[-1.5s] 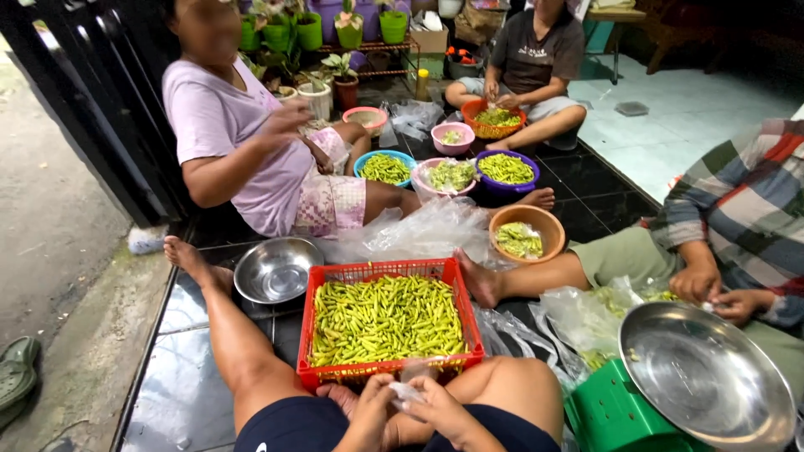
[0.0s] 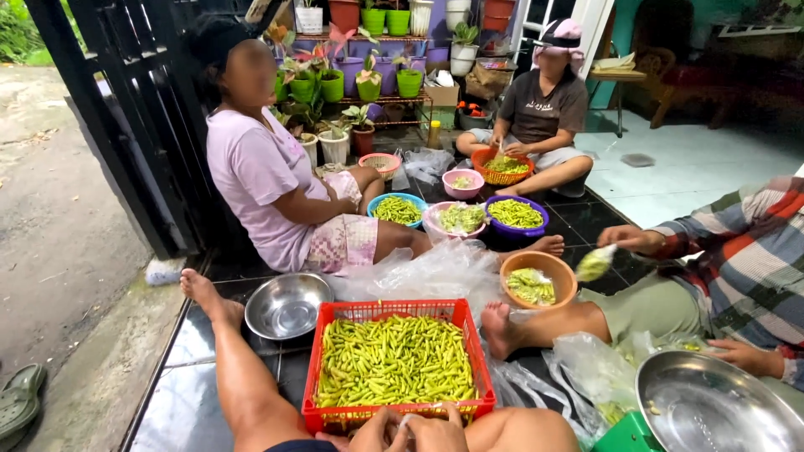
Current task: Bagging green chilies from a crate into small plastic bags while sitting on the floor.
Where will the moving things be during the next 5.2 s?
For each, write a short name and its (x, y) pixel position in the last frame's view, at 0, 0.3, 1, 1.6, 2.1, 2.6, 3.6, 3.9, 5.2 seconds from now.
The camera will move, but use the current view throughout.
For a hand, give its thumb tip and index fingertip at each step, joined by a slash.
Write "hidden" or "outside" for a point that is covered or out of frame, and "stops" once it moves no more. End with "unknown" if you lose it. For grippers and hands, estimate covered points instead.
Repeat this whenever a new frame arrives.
small clear plastic bag of chilies: (404, 429) (399, 418) (358, 348) (362, 346) (363, 346) (383, 353) (379, 354) (376, 352) (371, 350)
left hand: (181, 265)/(181, 271) (411, 438)/(410, 377) (377, 355)/(359, 335) (376, 349)/(357, 335) (377, 352)/(360, 337) (393, 370)/(378, 338) (392, 363)/(376, 334) (397, 361)/(375, 334) (389, 354)/(369, 345)

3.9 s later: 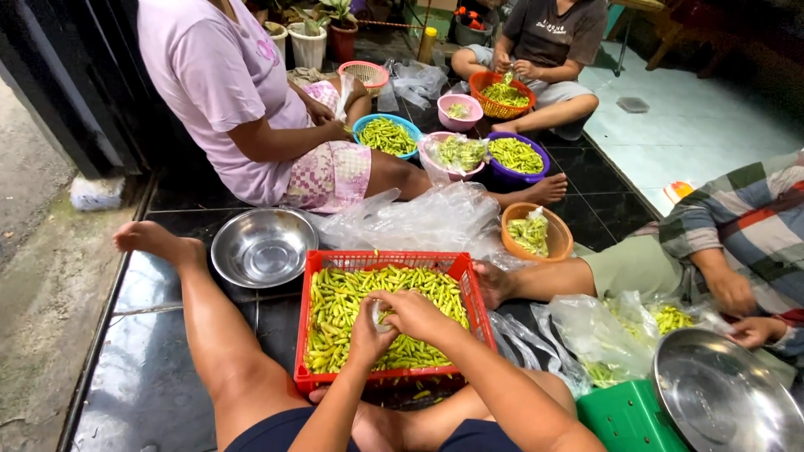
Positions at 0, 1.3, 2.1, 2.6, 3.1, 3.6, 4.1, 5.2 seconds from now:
small clear plastic bag of chilies: (382, 316) (373, 310) (377, 307) (371, 313) (369, 308) (371, 303) (374, 309) (363, 317)
left hand: (406, 328)/(381, 296) (394, 316)/(369, 304) (396, 313)/(369, 293) (393, 317)/(361, 286) (390, 315)/(358, 283) (391, 315)/(361, 281) (372, 310)/(370, 296) (357, 306)/(351, 298)
right hand: (389, 317)/(374, 294) (414, 346)/(407, 335) (394, 300)/(385, 291) (379, 311)/(364, 294) (369, 296)/(366, 286) (376, 301)/(381, 289) (383, 307)/(378, 294) (406, 348)/(414, 327)

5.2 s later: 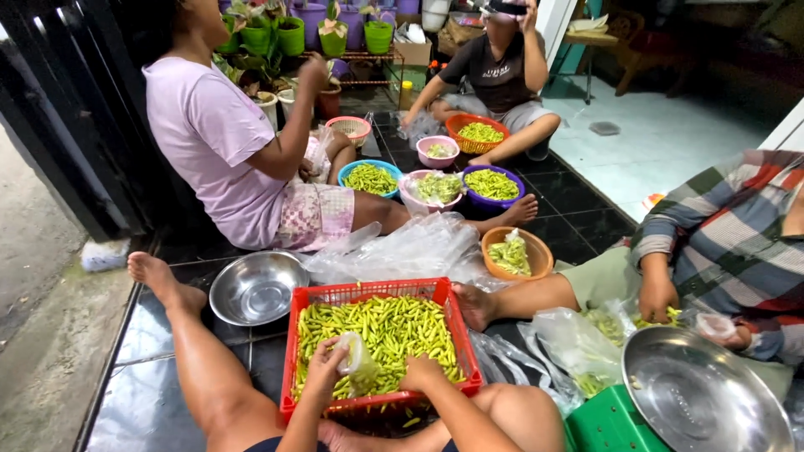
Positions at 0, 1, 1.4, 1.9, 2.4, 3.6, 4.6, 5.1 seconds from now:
small clear plastic bag of chilies: (356, 359) (381, 335) (381, 336) (377, 334) (371, 334) (371, 345) (379, 320) (368, 320)
left hand: (348, 348)/(343, 340) (376, 321)/(370, 327) (374, 323)/(371, 328) (370, 322)/(369, 328) (359, 327)/(361, 330) (372, 333)/(366, 336) (377, 305)/(369, 275) (381, 358)/(376, 333)
right hand: (401, 388)/(409, 365) (383, 326)/(378, 303) (387, 328)/(379, 321) (381, 327)/(372, 316) (386, 317)/(376, 308) (380, 334)/(379, 335) (395, 284)/(397, 273) (383, 267)/(383, 253)

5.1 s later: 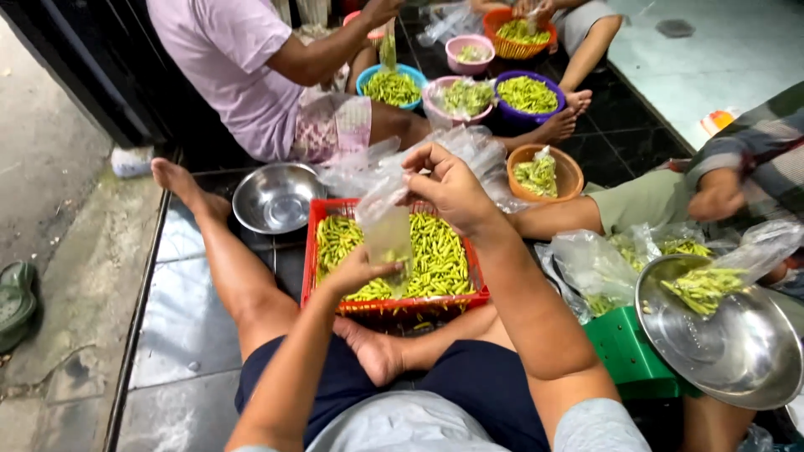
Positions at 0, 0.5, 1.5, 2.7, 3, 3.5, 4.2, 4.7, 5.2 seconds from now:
small clear plastic bag of chilies: (388, 232) (429, 256) (414, 304) (435, 352) (417, 346) (424, 347) (423, 351) (415, 350) (457, 202)
left hand: (400, 269)/(396, 246) (419, 299)/(398, 284) (380, 288)/(398, 288) (417, 338)/(405, 319) (414, 343)/(410, 305) (421, 347)/(426, 320) (412, 340)/(411, 322) (428, 338)/(427, 310) (363, 299)/(356, 281)
right hand: (404, 178)/(405, 163) (463, 195)/(467, 197) (413, 307)/(402, 315) (427, 352)/(425, 341) (431, 352)/(428, 332) (418, 345)/(421, 337) (422, 343)/(429, 340) (417, 346)/(410, 325) (454, 206)/(451, 197)

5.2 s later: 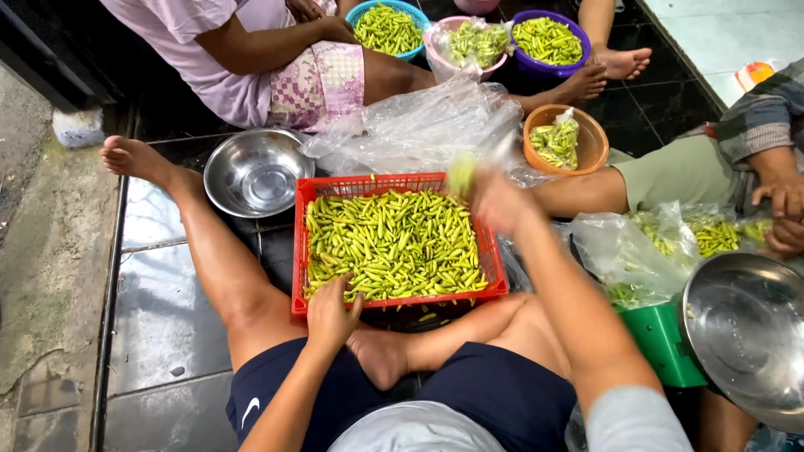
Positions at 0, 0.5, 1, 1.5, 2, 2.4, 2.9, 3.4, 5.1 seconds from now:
small clear plastic bag of chilies: (465, 173) (480, 37) stops
bunch of clear plastic bags: (425, 129) (425, 129) (425, 129) (425, 129) (433, 143) (440, 154) (457, 112) (551, 211) (534, 205)
left hand: (361, 294)/(352, 274) (361, 294)/(356, 281) (361, 297)/(356, 281) (363, 297)/(354, 275) (361, 296)/(346, 271) (357, 296)/(345, 274) (281, 343)/(272, 329) (94, 136)/(76, 126) (142, 119)/(108, 148)
right hand: (466, 187)/(462, 175) (416, 175)/(417, 145) (399, 177)/(395, 122) (410, 178)/(390, 126) (399, 190)/(401, 141) (415, 189)/(411, 171) (464, 169)/(470, 165) (559, 272)/(559, 267) (539, 317)/(527, 314)

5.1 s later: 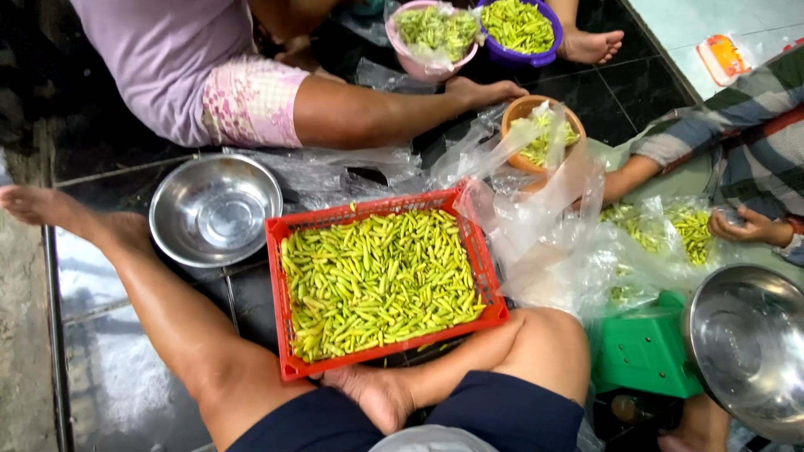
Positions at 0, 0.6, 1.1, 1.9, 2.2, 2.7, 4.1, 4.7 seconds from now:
small empty clear plastic bag: hidden hidden hidden (528, 373) (527, 397) (455, 370) (431, 367) (434, 332)
left hand: (52, 170)/(10, 210) outside (228, 429)/(208, 421) outside/(452, 398) outside (436, 403)/(442, 409) (450, 405)/(440, 404) (422, 338)/(418, 334)
right hand: (571, 368)/(554, 359) outside (530, 296)/(545, 256) (591, 313)/(599, 318) (560, 306)/(570, 305) (438, 436)/(434, 402) (446, 363)/(444, 362) (442, 342)/(443, 339)

